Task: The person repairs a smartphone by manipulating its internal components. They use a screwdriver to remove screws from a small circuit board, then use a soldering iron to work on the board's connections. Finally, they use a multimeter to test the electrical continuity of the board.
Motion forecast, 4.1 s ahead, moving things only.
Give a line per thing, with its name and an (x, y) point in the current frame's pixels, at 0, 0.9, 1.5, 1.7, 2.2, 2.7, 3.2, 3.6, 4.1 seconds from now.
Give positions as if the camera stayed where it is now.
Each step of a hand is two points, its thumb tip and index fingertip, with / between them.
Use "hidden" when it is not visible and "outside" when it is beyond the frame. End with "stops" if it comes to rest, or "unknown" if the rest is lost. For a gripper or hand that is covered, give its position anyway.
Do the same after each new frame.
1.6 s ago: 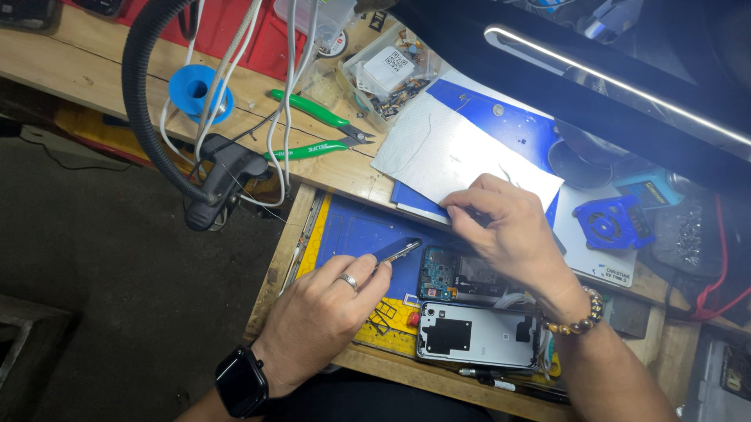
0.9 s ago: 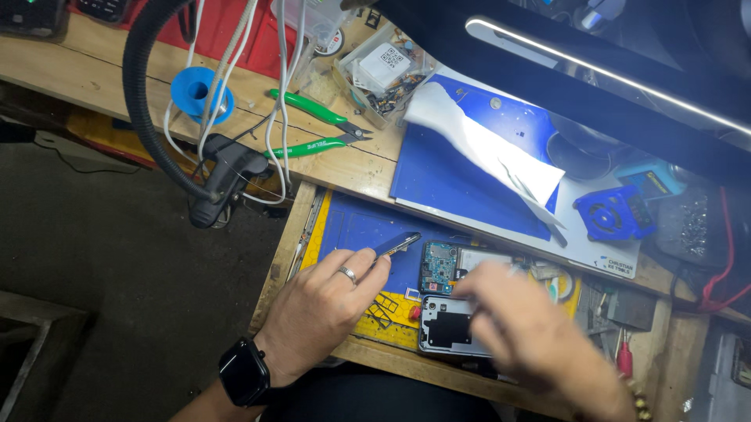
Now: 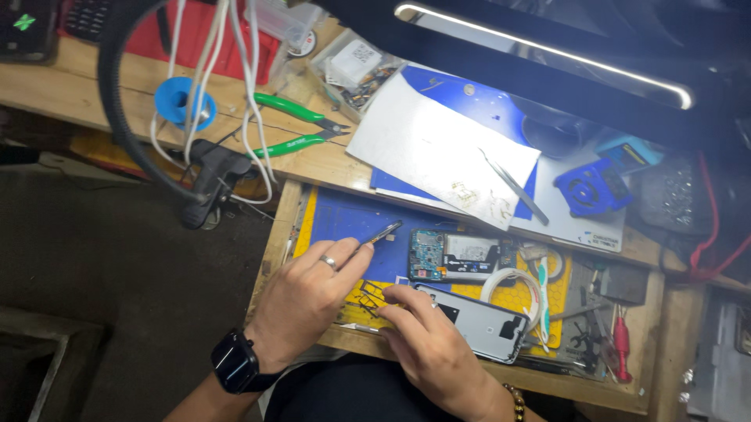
green-handled soldering iron: hidden hidden hidden hidden hidden (549, 267) (483, 215) (497, 227) (491, 230)
right hand: (383, 338)/(382, 311) outside (724, 32)/(722, 27) outside (533, 233)/(533, 223) (549, 270)/(543, 256) (463, 215)/(467, 195) (479, 226)/(484, 208) (473, 231)/(478, 212)

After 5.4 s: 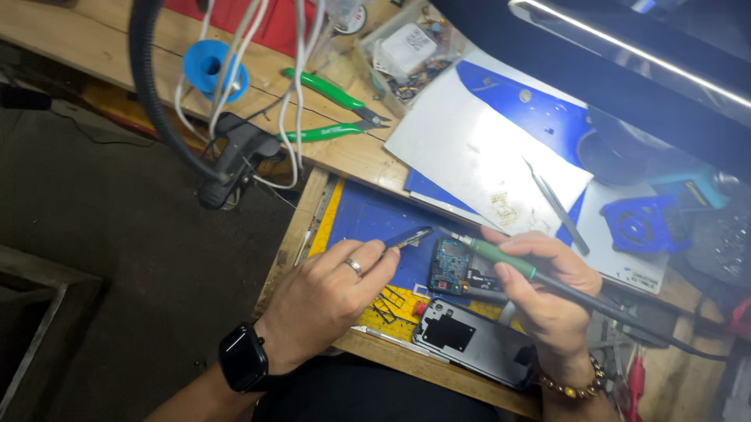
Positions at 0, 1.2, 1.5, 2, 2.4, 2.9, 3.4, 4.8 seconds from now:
thin dark phone with exposed board: (391, 249) (391, 248) (392, 248) (392, 249) (392, 247) (394, 247) (393, 248) (405, 264)
green-handled soldering iron: (516, 265) (479, 273) (480, 273) (479, 271) (480, 272) (482, 273) (482, 273) (538, 289)
left hand: (370, 276)/(391, 250) (374, 278)/(392, 250) (377, 277)/(391, 250) (378, 278)/(392, 251) (377, 276)/(392, 249) (378, 277)/(392, 250) (380, 277)/(392, 250) (391, 272)/(401, 251)
right hand: (498, 268)/(504, 252) (463, 276)/(468, 256) (462, 274)/(466, 256) (462, 274)/(466, 254) (463, 275)/(467, 255) (464, 274)/(469, 255) (465, 274)/(469, 255) (524, 298)/(526, 271)

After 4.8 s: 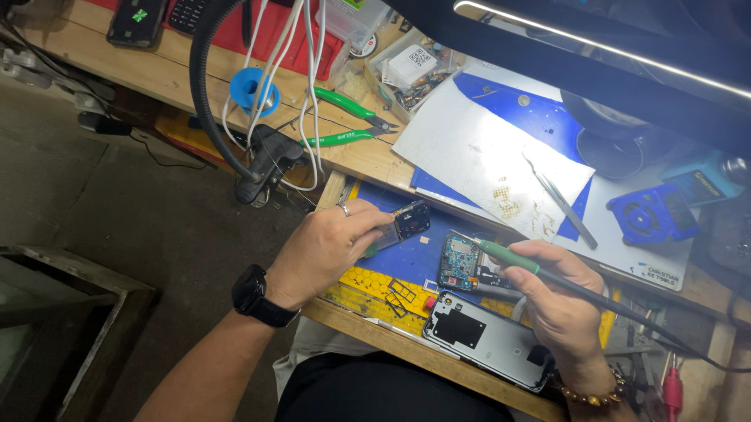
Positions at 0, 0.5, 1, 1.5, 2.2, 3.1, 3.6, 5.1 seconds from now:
thin dark phone with exposed board: (393, 230) (388, 224) (388, 215) (384, 215) (400, 219) (395, 226) (399, 227) (382, 212)
green-handled soldering iron: (524, 264) (509, 263) (499, 268) (517, 265) outside hidden hidden hidden
left hand: (380, 236)/(390, 218) (377, 232)/(386, 215) (372, 242)/(387, 218) (365, 244)/(383, 218) (364, 243)/(395, 218) (360, 247)/(392, 224) (363, 248)/(394, 225) (364, 236)/(381, 213)
right hand: (511, 273)/(513, 248) (499, 270)/(499, 248) (486, 271)/(486, 255) (511, 263)/(507, 249) outside outside outside (558, 260)/(568, 234)

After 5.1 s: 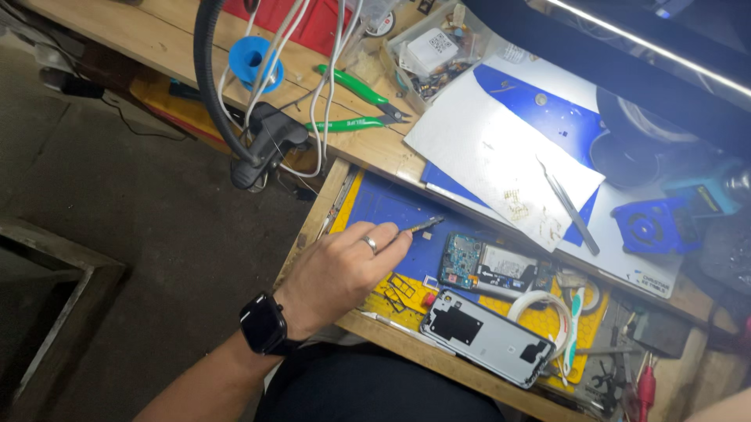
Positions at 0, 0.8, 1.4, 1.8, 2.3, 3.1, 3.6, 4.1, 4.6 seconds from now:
left hand: (384, 259)/(404, 234) (392, 257)/(404, 235) (391, 254)/(402, 234) (391, 256)/(403, 236) (389, 257)/(403, 234) (385, 258)/(392, 237) (380, 259)/(384, 241) (384, 257)/(388, 239) (387, 257)/(394, 235)
right hand: (614, 315)/(634, 296) (436, 252)/(424, 227) (435, 254)/(422, 227) (434, 255)/(419, 227) (428, 250)/(421, 229) stops

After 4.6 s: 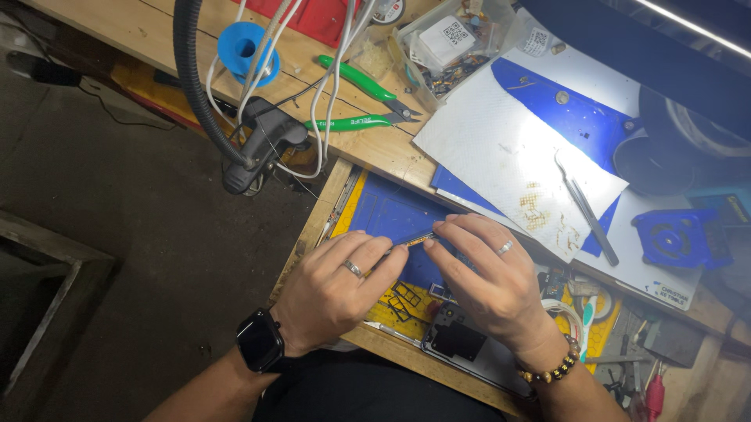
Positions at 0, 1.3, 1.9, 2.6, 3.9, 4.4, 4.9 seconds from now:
small blue fan device with buttons: (679, 238) (679, 238) (679, 238) (679, 238) (678, 232) (672, 277) (624, 292)
left hand: (391, 269)/(398, 245) (395, 268)/(409, 245) (394, 267)/(408, 245) (388, 267)/(408, 243) (378, 265)/(407, 236) stops
right hand: (438, 261)/(431, 241) (434, 261)/(427, 241) (434, 261)/(428, 239) (438, 263)/(427, 238) (652, 232)/(710, 230) (637, 271)/(722, 265) (574, 319)/(656, 276)

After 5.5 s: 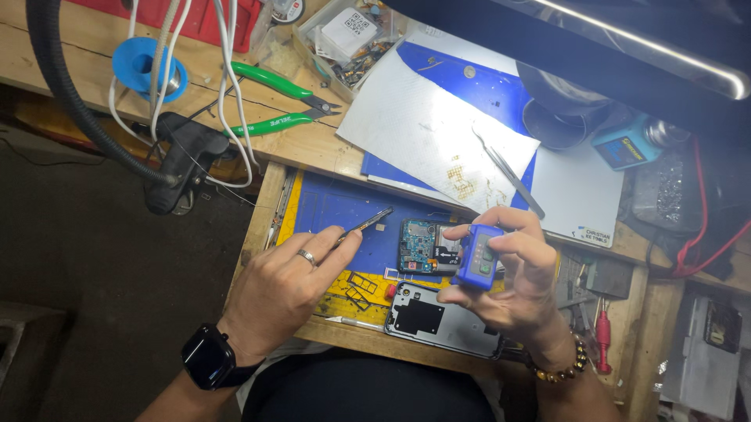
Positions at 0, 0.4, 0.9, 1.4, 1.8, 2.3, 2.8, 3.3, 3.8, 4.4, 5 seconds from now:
small blue fan device with buttons: (480, 258) (470, 263) (430, 244) (422, 239) (429, 244) (399, 237) (399, 231) (407, 227) (389, 237) (388, 236) (393, 230)
right hand: (442, 306)/(491, 240) (434, 317)/(478, 260) (413, 286)/(442, 231) (463, 215)/(437, 196) (468, 223)/(438, 199) (396, 256)/(405, 219) (390, 260)/(420, 195) (397, 255)/(431, 191) (383, 271)/(411, 204) (380, 269)/(408, 203) (388, 265)/(418, 196)

